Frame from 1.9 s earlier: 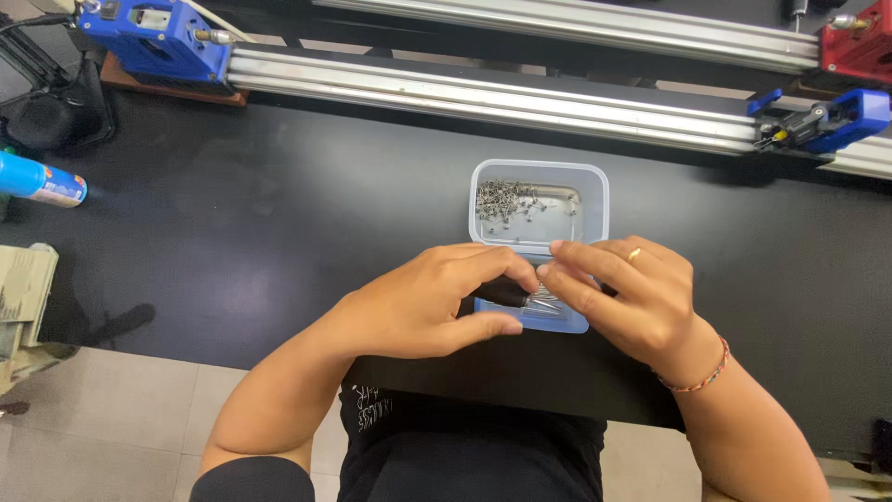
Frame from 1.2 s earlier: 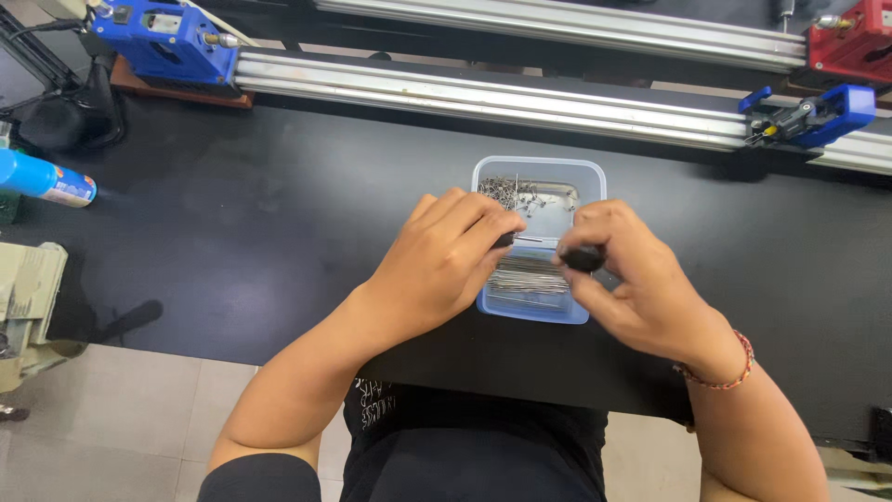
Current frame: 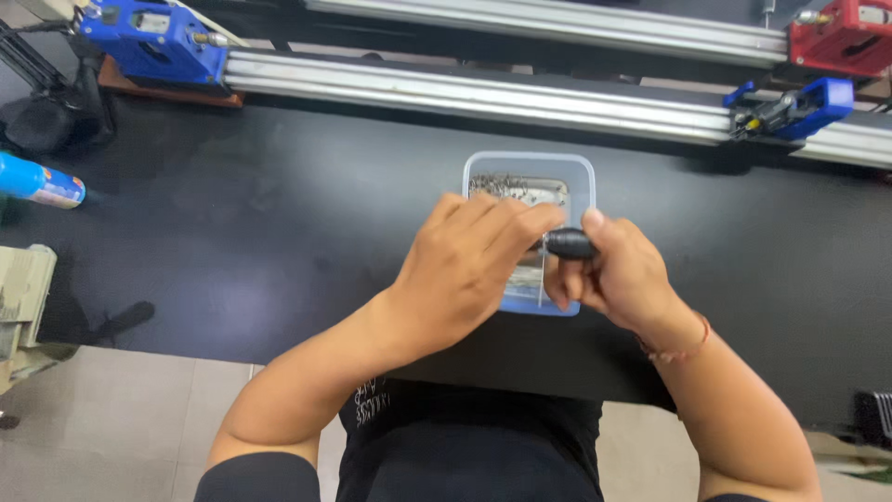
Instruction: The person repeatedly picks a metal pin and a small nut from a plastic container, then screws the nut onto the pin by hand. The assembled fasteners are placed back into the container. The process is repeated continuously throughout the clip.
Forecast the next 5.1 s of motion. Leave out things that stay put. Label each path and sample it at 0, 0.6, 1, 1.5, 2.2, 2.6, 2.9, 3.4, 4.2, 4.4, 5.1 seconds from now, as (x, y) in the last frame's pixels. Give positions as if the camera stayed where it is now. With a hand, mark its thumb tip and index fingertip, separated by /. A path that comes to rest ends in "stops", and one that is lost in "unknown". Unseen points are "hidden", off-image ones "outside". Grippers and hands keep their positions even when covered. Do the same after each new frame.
black-handled tool with thin metal rod: (531, 244) (522, 245) (516, 246) (515, 246) (506, 243) (479, 202) (473, 215) (471, 241) (500, 261) (494, 239) (504, 245)
black oval winding knob: (570, 244) (568, 250) (557, 249) (555, 252) (560, 249) hidden hidden hidden (604, 258) (572, 270) (537, 242)
left hand: (524, 242)/(555, 214) (496, 231)/(558, 230) (526, 235)/(541, 176) (511, 233)/(544, 181) (515, 257)/(537, 173) (470, 199)/(498, 158) (482, 223)/(495, 172) (486, 257)/(499, 215) (508, 279)/(526, 259) (492, 244)/(512, 222) (501, 250)/(522, 224)
right hand: (585, 211)/(553, 288) (591, 207)/(592, 297) (562, 240)/(548, 257) (559, 246)/(550, 252) (544, 265)/(560, 231) (527, 275)/(540, 282) (529, 271)/(552, 278) (561, 270)/(554, 270) (563, 248)/(558, 239) (573, 282)/(574, 270) (558, 253)/(540, 242)

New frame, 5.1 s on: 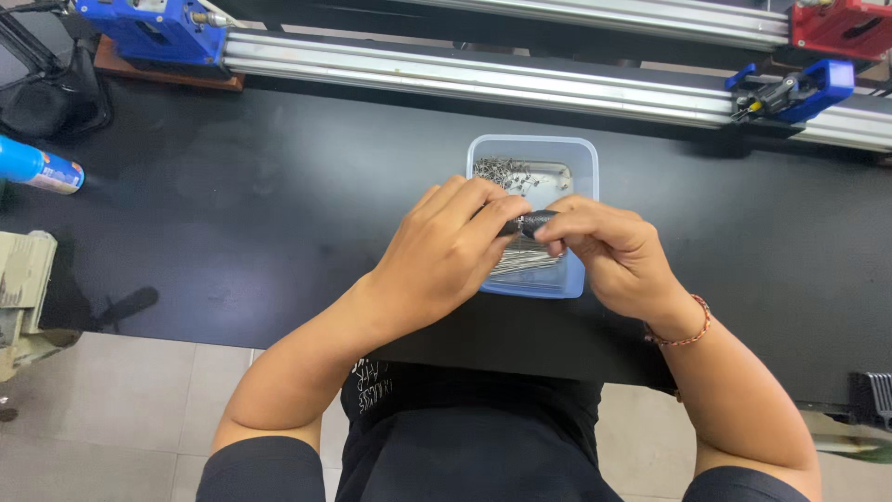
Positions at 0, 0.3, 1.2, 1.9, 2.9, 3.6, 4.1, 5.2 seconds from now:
black-handled tool with thin metal rod: (509, 226) (511, 225) (503, 217) (516, 227) (469, 175) (487, 259) (498, 260) (503, 227)
black oval winding knob: (541, 223) (557, 225) (559, 227) (558, 230) hidden hidden hidden (557, 230)
left hand: (505, 231)/(526, 204) (512, 234)/(527, 202) (518, 226)/(543, 210) (502, 223)/(538, 177) (468, 184)/(498, 136) (513, 272)/(524, 244) (521, 288)/(531, 257) (503, 231)/(522, 207)
right hand: (562, 234)/(544, 223) (556, 241)/(544, 212) (584, 213)/(570, 201) (551, 241)/(560, 211) (562, 227)/(568, 228) (563, 249)/(548, 254) (565, 249)/(542, 259) (567, 231)/(573, 204)

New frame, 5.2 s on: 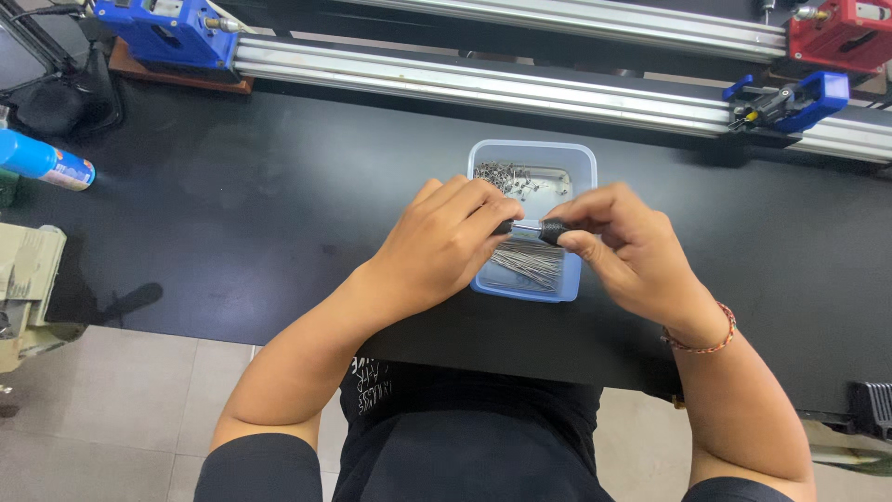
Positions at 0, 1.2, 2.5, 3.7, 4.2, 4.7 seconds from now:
black-handled tool with thin metal rod: (502, 227) (504, 227) (515, 234) (498, 239) (467, 180) (494, 211)
black oval winding knob: (555, 231) (560, 237) (556, 236) (578, 250) hidden hidden
thin metal pin: hidden (533, 269) (527, 246) (534, 242) hidden hidden
left hand: (501, 231)/(521, 208) (518, 235)/(549, 214) (513, 229)/(537, 206) (520, 265)/(533, 186) (448, 170)/(480, 152) (509, 228)/(525, 177)
right hand: (565, 233)/(571, 206) (583, 199)/(569, 291) (548, 254)/(560, 223) (547, 253)/(533, 242) (531, 248)/(538, 256) (543, 263)/(543, 269)

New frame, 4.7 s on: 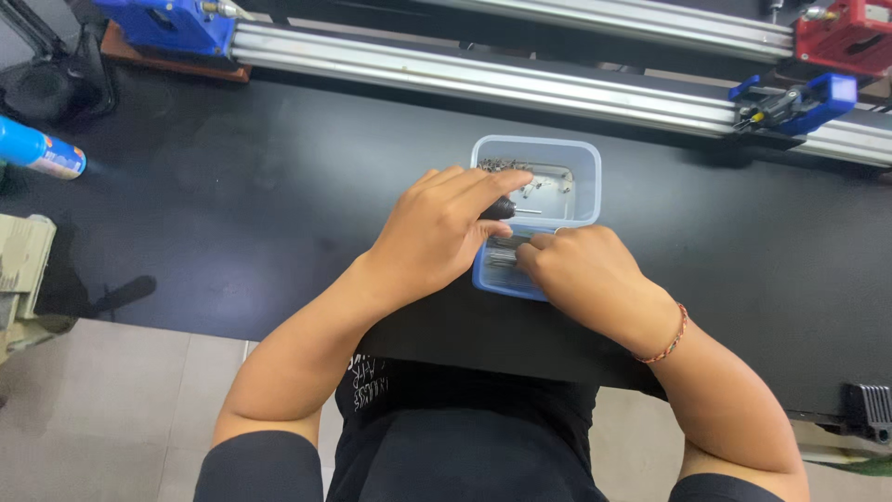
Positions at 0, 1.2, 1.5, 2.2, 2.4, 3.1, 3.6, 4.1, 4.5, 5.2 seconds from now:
black-handled tool with thin metal rod: (498, 209) (506, 254) (510, 230) (510, 225) (510, 224) (529, 228) (525, 230) (523, 226) (503, 222) (484, 174)
black oval winding knob: hidden hidden (603, 236) (547, 225) (555, 228) (562, 233) (562, 237) (564, 233) (562, 237) hidden
left hand: (512, 227)/(530, 175) (528, 273)/(536, 253) (520, 245)/(535, 223) (512, 229)/(532, 204) (515, 235)/(541, 203) (536, 219)/(554, 167) (527, 224)/(550, 172) (526, 221)/(549, 181) (497, 222)/(542, 218) (462, 174)/(502, 144)
right hand: (545, 263)/(544, 268) (551, 241)/(540, 253) (580, 238)/(582, 212) (561, 235)/(551, 217) (561, 258)/(545, 225) (564, 231)/(560, 225) (556, 247)/(561, 220) (554, 248)/(565, 212) (554, 250)/(561, 216) (534, 249)/(544, 247)

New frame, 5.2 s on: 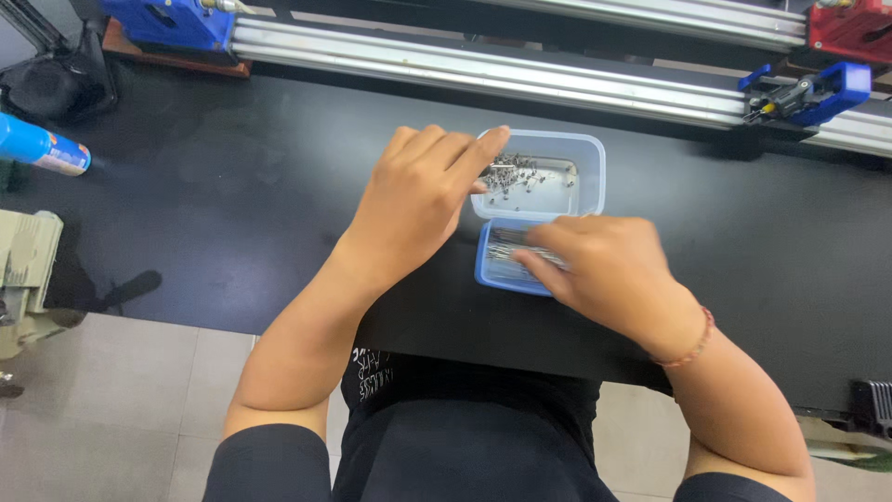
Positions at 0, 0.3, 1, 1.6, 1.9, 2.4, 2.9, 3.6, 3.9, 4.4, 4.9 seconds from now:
black-handled tool with thin metal rod: (484, 170) (486, 196) (507, 254) (504, 223) (497, 214) (525, 220) (514, 213) (522, 227) (509, 220) (507, 222) (522, 227)
left hand: (462, 171)/(502, 140) (492, 206)/(516, 160) (527, 277)/(543, 257) (503, 228)/(524, 205) (502, 218)/(518, 195) (521, 225)/(548, 201) (530, 217)/(559, 201) (488, 221)/(540, 209) (493, 218)/(555, 216) (518, 220)/(558, 210) (529, 208)/(558, 172)
right hand: (534, 246)/(545, 244) (548, 251)/(570, 256) (569, 232)/(551, 243) (570, 237)/(572, 185) (564, 227)/(566, 206) (577, 233)/(555, 228) (598, 194)/(560, 279) (559, 263)/(578, 215) (588, 203)/(604, 294) (587, 202)/(573, 291) (553, 252)/(571, 216)

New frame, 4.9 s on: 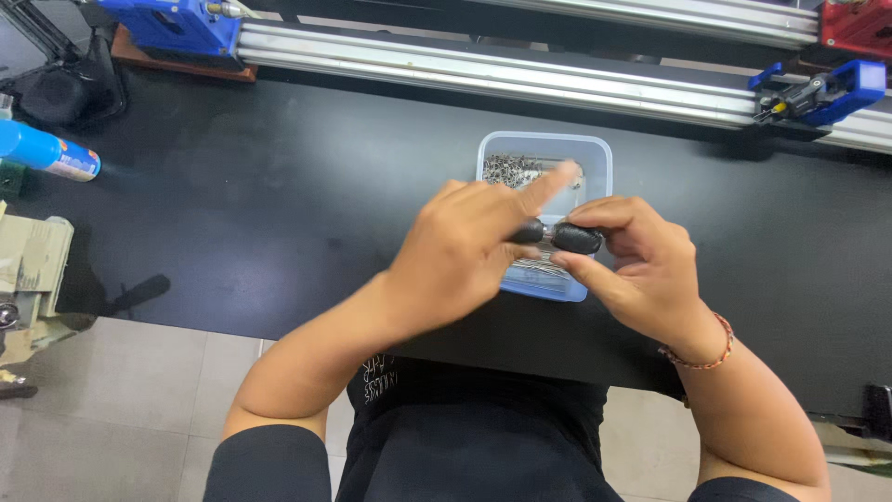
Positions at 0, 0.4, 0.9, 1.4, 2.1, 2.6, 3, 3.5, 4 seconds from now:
black-handled tool with thin metal rod: (525, 231) (506, 237) (505, 233) (495, 198) (503, 262) (511, 245) (507, 228) (506, 227) (518, 235)
black oval winding knob: (576, 238) hidden hidden hidden hidden (611, 243) (570, 229) (546, 228) (559, 235)
thin metal pin: hidden hidden hidden hidden (563, 232) hidden hidden hidden (535, 257)
left hand: (533, 212)/(562, 176) (533, 264)/(544, 174) (529, 257)/(543, 186) (484, 200)/(511, 170) (528, 302)/(531, 267) (530, 266)/(548, 241) (512, 230)/(528, 207) (512, 233)/(528, 209) (526, 240)/(537, 208)
right hand: (558, 256)/(575, 220) (573, 243)/(563, 217) (557, 244)/(553, 235) (527, 271)/(556, 271) (561, 248)/(546, 260) (563, 227)/(570, 204) (574, 242)/(580, 201) (559, 243)/(549, 217) (565, 229)/(544, 242)

